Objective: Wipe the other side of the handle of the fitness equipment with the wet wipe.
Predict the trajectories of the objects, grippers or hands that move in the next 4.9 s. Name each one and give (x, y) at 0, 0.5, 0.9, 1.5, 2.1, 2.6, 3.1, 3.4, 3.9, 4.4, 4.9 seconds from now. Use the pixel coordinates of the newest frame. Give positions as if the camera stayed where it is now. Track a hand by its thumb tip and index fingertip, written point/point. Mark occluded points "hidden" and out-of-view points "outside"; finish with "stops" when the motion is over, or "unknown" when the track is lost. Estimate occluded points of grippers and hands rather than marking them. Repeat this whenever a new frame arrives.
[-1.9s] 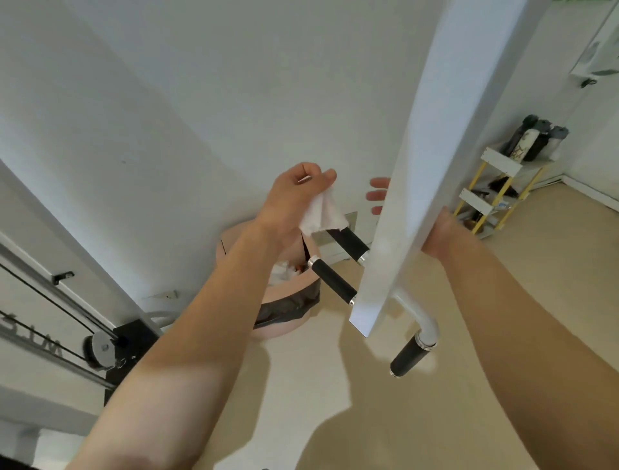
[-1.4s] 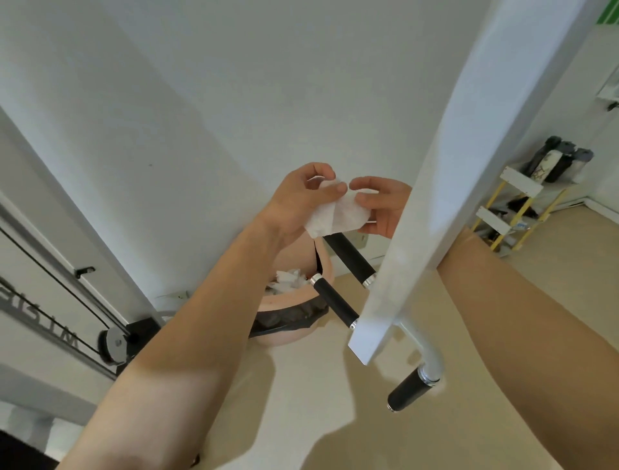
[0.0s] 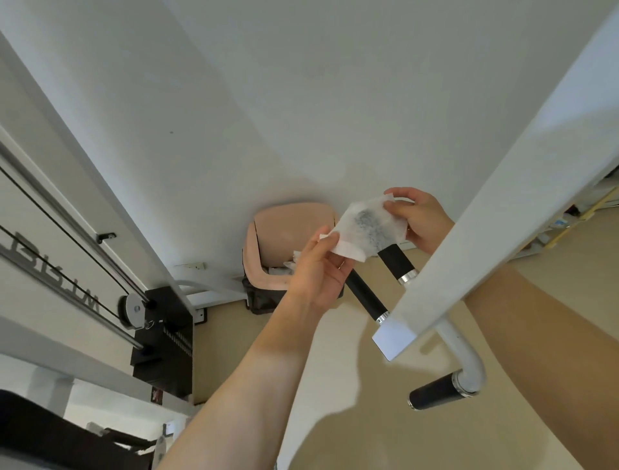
white wet wipe: (368, 228) (376, 230) (378, 232) (378, 235) (378, 233) (383, 247) (393, 256) (371, 232) (396, 253) (394, 240) (376, 238)
left hand: (341, 238)/(336, 232) (356, 264)/(347, 242) (360, 247)/(365, 248) (370, 192)/(366, 218) (352, 202)/(386, 217) (397, 221)/(397, 225) (405, 220)/(390, 230) (382, 199)/(371, 210) (409, 219)/(398, 221) (434, 250)/(425, 258) (391, 212)/(376, 227)
right hand: (386, 204)/(383, 194) (392, 201)/(390, 192) (387, 206)/(384, 199) (400, 223)/(394, 225) (484, 242)/(469, 250) (478, 252)/(470, 263) (479, 255)/(466, 262) (475, 251)/(461, 257) (484, 255)/(473, 262) (489, 258)/(482, 269) (476, 255)/(474, 267)

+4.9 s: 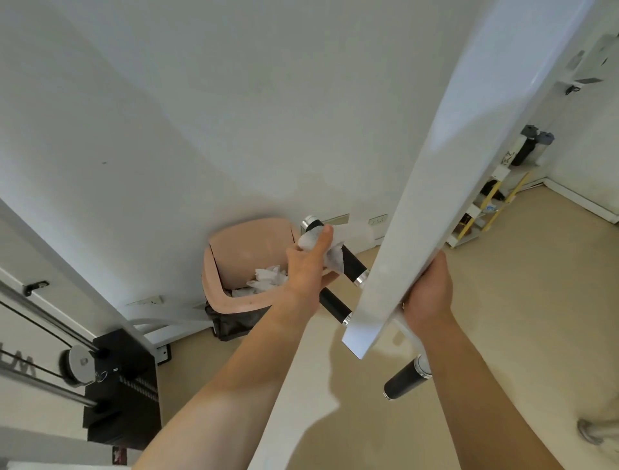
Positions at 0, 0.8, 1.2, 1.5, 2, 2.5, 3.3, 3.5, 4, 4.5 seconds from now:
white wet wipe: (327, 249) (336, 260) (336, 258) (334, 262) (346, 266) (344, 242) (327, 229) (348, 262) (314, 231) (315, 228)
left hand: (336, 224)/(326, 238) (329, 229)/(315, 242) (318, 236)/(328, 247) (321, 239)/(339, 245) (344, 233)/(365, 235) (340, 213)/(334, 227) (325, 201)/(320, 217) (341, 217)/(344, 238) (308, 195)/(313, 214) (302, 220)/(318, 217)
right hand: (415, 253)/(412, 265) (415, 253)/(411, 264) (416, 249)/(410, 260) (414, 251)/(410, 265) (415, 250)/(406, 263) (412, 249)/(406, 261) (410, 254)/(396, 257) (417, 251)/(405, 262) stops

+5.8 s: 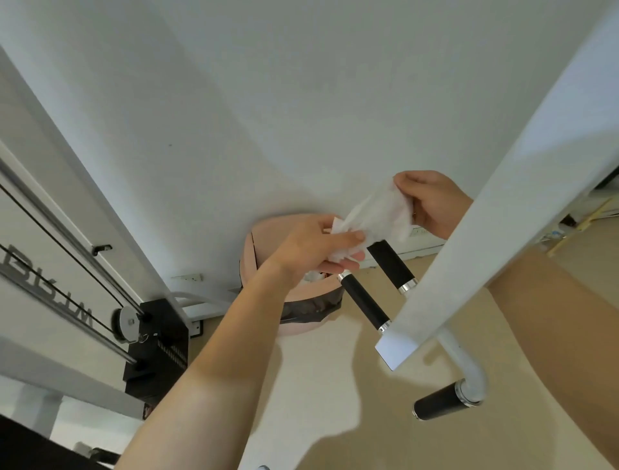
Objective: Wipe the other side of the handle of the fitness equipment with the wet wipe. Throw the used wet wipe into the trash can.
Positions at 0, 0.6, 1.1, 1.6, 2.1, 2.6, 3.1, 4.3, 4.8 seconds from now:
white wet wipe: (375, 219) (382, 246) (386, 260) (392, 272) (371, 235) (368, 243) (310, 228) (262, 311) (280, 272)
left hand: (362, 232)/(356, 233) (365, 254)/(368, 263) (370, 272)/(372, 289) (365, 279)/(362, 293) (349, 249)/(348, 251) (352, 253)/(353, 250) (267, 223)/(273, 234) (268, 322)/(267, 317) (245, 288)/(248, 282)
right hand: (393, 179)/(385, 192) (391, 219)/(394, 234) (391, 241)/(401, 255) (395, 240)/(403, 255) (400, 221)/(413, 242) (393, 246)/(401, 261) (445, 266)/(428, 267) (258, 317)/(261, 315) (276, 279)/(289, 269)

